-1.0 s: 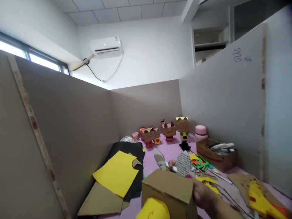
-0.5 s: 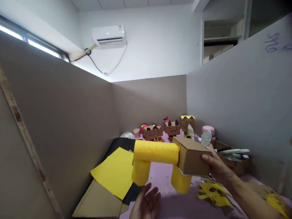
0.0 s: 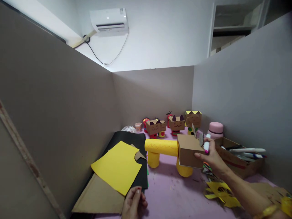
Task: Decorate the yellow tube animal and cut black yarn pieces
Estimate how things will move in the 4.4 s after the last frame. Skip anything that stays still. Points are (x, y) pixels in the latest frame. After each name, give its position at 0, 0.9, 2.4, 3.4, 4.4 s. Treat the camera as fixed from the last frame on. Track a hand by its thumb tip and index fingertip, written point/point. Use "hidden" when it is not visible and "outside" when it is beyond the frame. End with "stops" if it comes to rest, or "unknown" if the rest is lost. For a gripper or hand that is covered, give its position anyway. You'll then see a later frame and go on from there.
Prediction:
white marker with pink end: (207, 145) (211, 148) (156, 172) (168, 175) (190, 184)
left hand: (142, 187)/(140, 190) (146, 189)/(143, 189) (146, 146)/(148, 151) stops
right hand: (194, 152)/(202, 142) (203, 157)/(206, 145) (155, 170)/(152, 172) (167, 173)/(164, 174) (188, 183)/(181, 178)

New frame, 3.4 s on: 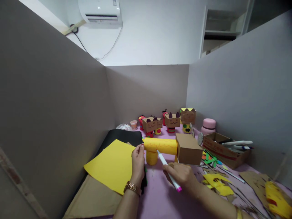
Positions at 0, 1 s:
white marker with pink end: (169, 171) (190, 178)
right hand: (168, 169)/(164, 170) (188, 177)/(181, 172)

